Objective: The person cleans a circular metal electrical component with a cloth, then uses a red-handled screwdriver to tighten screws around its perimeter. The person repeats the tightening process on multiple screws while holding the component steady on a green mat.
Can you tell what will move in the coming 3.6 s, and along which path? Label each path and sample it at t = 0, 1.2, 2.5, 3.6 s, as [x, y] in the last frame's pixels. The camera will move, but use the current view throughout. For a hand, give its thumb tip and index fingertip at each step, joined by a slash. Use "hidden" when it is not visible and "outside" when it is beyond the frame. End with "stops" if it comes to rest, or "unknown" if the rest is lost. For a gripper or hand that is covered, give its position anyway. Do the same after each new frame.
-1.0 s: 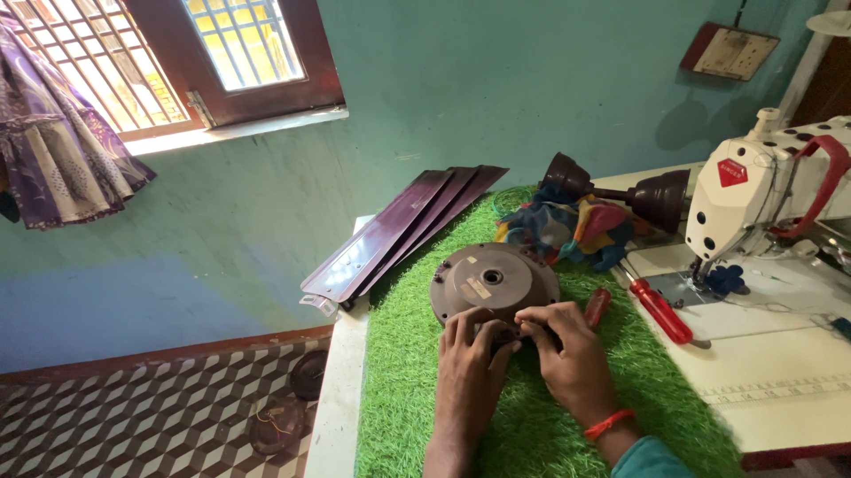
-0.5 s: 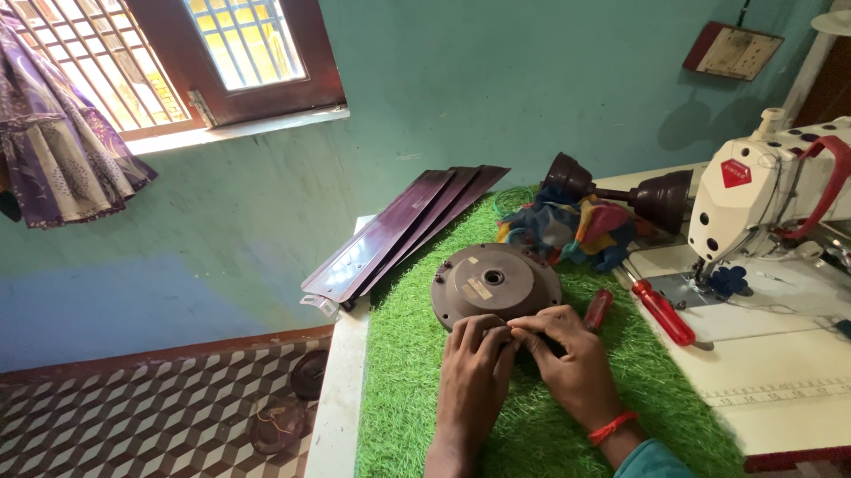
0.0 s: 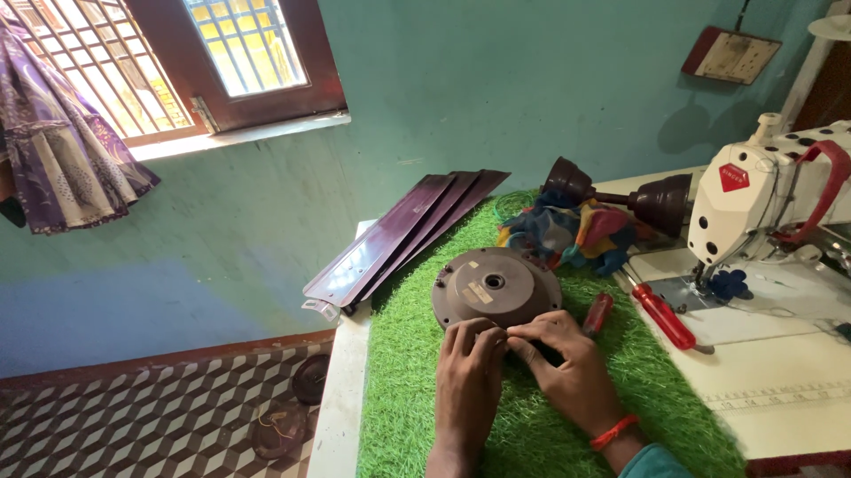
left hand: [503, 345]/[501, 332] [499, 342]/[500, 336] [461, 329]/[461, 320] [433, 366]/[427, 352]
right hand: [513, 345]/[512, 329] [515, 347]/[509, 327] [527, 332]/[527, 321] [535, 320]/[529, 314]

